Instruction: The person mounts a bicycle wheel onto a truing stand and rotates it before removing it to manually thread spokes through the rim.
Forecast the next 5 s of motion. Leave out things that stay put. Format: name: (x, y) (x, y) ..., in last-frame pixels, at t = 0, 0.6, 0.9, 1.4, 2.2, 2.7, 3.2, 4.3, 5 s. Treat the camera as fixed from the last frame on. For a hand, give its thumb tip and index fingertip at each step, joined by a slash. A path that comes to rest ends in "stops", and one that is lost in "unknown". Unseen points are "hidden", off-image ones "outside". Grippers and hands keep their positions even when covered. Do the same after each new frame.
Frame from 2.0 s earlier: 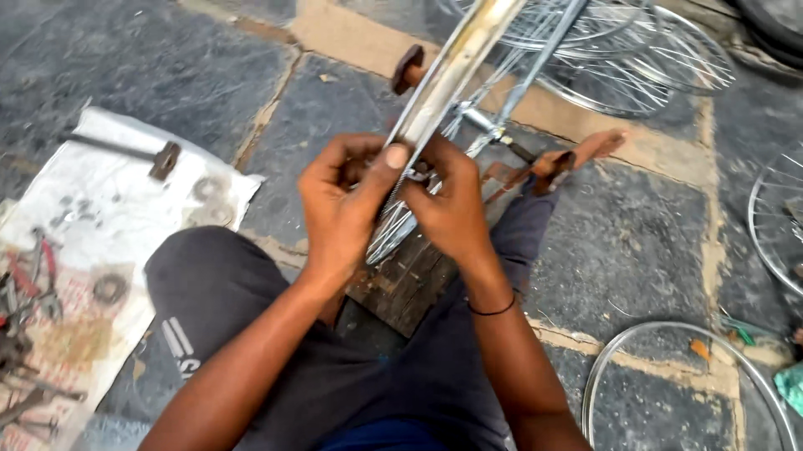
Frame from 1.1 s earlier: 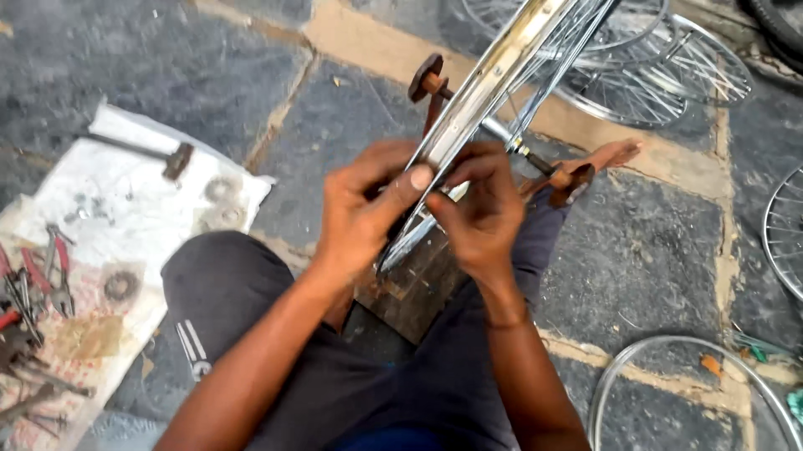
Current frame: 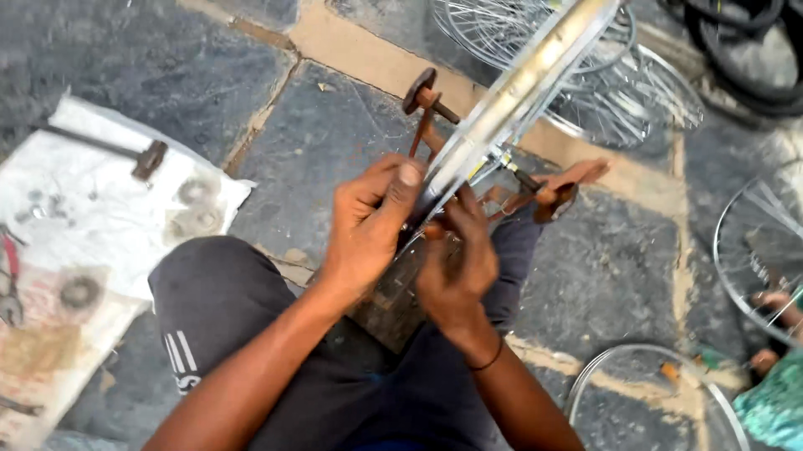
silver spoked bicycle wheel: (496, 135) (505, 126) (501, 133) (503, 134) (485, 131) (491, 150) (497, 139) (478, 133) (483, 136)
small metal spoke wrench: hidden hidden hidden hidden hidden (436, 161) (421, 172) hidden hidden
left hand: (422, 172)/(433, 172) (444, 181)/(443, 164) (444, 185)/(443, 171) (450, 184)/(439, 171) (407, 176)/(439, 189) (410, 174)/(395, 186) (409, 171)/(398, 162) (408, 175)/(395, 164) (419, 181)/(404, 166)
right hand: (437, 212)/(462, 191) (446, 192)/(468, 184) (443, 197)/(468, 190) (448, 193)/(478, 184) (429, 211)/(464, 175) (442, 175)/(465, 145) (409, 180)/(418, 147) (417, 204)/(413, 171) (417, 197)/(427, 172)

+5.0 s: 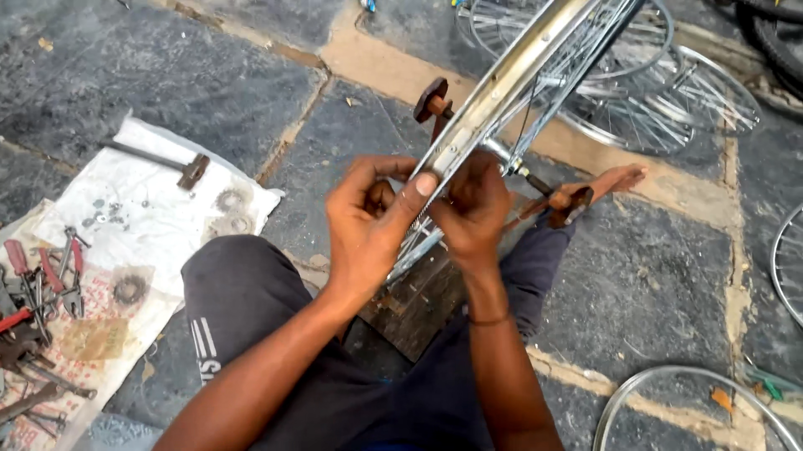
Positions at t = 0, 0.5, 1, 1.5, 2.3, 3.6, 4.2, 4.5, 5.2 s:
small metal spoke wrench: hidden hidden (485, 190) (459, 190) hidden hidden (470, 215) (474, 208) (496, 183)
left hand: (425, 179)/(413, 166) (426, 185)/(419, 161) (433, 192)/(432, 162) (430, 178)/(423, 173) (433, 182)/(429, 176) (431, 178)/(428, 172) (445, 185)/(444, 183) (443, 184)/(449, 166) (403, 167)/(442, 174)
right hand: (428, 196)/(437, 171) (427, 181)/(449, 144) (466, 202)/(483, 184) (459, 198)/(457, 171) (444, 198)/(463, 175) (443, 203)/(458, 157) (449, 198)/(463, 180) (452, 199)/(476, 190) (477, 202)/(515, 179)

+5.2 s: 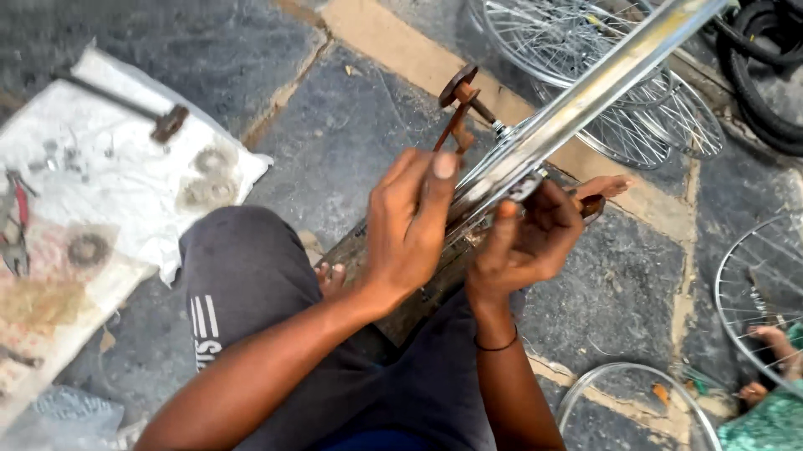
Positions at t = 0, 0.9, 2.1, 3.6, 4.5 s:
small metal spoke wrench: (523, 188) (472, 189) (489, 195) hidden (512, 204)
left hand: (448, 161)/(472, 173) (451, 172)/(439, 159) (475, 218)/(459, 166) (486, 231)/(475, 184) (486, 220)/(463, 147)
right hand: (503, 206)/(541, 187) (458, 203)/(464, 162) (447, 195)/(485, 178) (461, 208)/(487, 199) (493, 214)/(518, 198)

